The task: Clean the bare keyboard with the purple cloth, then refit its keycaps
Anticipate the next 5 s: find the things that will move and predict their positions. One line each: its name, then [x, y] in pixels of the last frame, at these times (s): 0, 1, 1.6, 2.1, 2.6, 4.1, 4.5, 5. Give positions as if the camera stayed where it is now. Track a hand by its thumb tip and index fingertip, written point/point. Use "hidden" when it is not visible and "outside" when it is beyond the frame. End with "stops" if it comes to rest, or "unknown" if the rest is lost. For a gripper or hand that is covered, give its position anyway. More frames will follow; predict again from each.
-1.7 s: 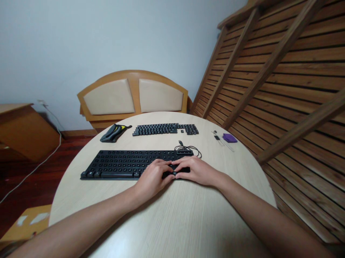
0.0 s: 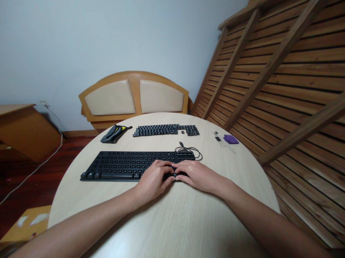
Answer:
black keycap: hidden hidden hidden [189, 134] [189, 134] [180, 168] [180, 171] [179, 171]
right hand: [175, 178]/[173, 177] [175, 177]/[173, 177] [176, 178]/[173, 176] [188, 147]/[186, 148] [192, 138]/[189, 133] [183, 170]/[178, 167] [182, 175]/[180, 170] [188, 185]/[181, 166]

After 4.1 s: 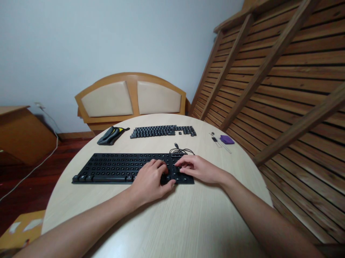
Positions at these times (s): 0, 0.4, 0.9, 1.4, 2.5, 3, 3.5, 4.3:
black keycap: [177, 168] [177, 172] [176, 171] [176, 171] [176, 175] stops
left hand: [173, 181]/[168, 176] [176, 176]/[175, 173] [172, 171]/[173, 170] [171, 170]/[172, 170] [171, 175]/[174, 174] [171, 177]/[174, 176] [171, 178]/[174, 176] [172, 180]/[174, 176]
right hand: [180, 171]/[175, 168] [179, 176]/[177, 171] [185, 185]/[178, 167] [180, 178]/[175, 167] [180, 179]/[178, 176] [179, 181]/[177, 177] stops

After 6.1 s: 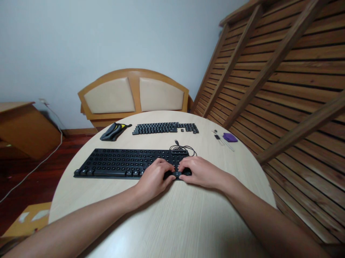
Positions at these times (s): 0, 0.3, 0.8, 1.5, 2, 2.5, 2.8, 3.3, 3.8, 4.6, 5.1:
black keycap: hidden hidden hidden hidden [194, 132] [195, 132] [194, 133] [195, 145] [183, 165] [178, 171] [177, 172]
right hand: [181, 177]/[179, 175] [180, 176]/[179, 175] [180, 177]/[180, 175] [181, 178]/[179, 174] [188, 152]/[189, 154] [196, 137]/[195, 129] [195, 136]/[194, 133] [197, 146]/[195, 144] [185, 167]/[181, 165] [181, 173]/[174, 171] [180, 175]/[175, 172]

